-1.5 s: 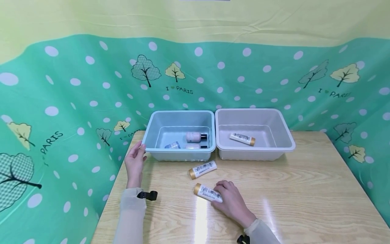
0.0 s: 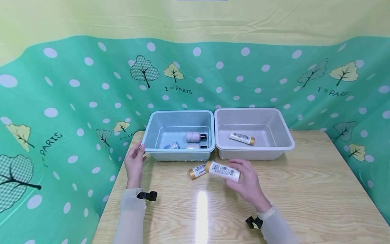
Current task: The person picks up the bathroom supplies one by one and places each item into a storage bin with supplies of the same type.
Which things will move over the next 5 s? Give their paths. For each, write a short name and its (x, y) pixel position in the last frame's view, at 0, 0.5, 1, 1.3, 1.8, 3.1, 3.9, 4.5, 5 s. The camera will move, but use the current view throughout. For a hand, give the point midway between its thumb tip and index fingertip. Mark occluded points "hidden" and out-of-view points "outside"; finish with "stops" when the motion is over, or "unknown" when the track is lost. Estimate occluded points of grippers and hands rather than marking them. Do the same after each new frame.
white bottle with gold cap: (222, 171) (235, 143) (245, 108) (244, 104) (239, 119) hidden (247, 130) stops
right hand: (225, 176) (238, 147) (247, 109) (247, 103) (240, 118) (231, 137) (212, 169) (210, 170) (210, 172)

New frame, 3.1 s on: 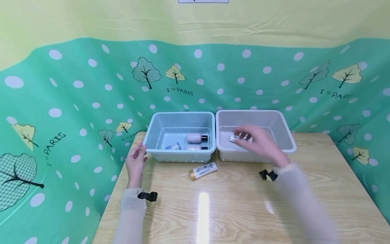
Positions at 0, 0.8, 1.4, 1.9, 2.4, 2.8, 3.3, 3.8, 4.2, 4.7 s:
white bottle with gold cap: (203, 171) (203, 171) (203, 170) (203, 170) (205, 174) (207, 176) (213, 162) (231, 132) (243, 107) (241, 115)
right hand: (232, 138) (213, 170) (211, 171) (211, 173) (213, 174) (215, 174) (225, 162) (243, 131) (255, 105) (251, 111)

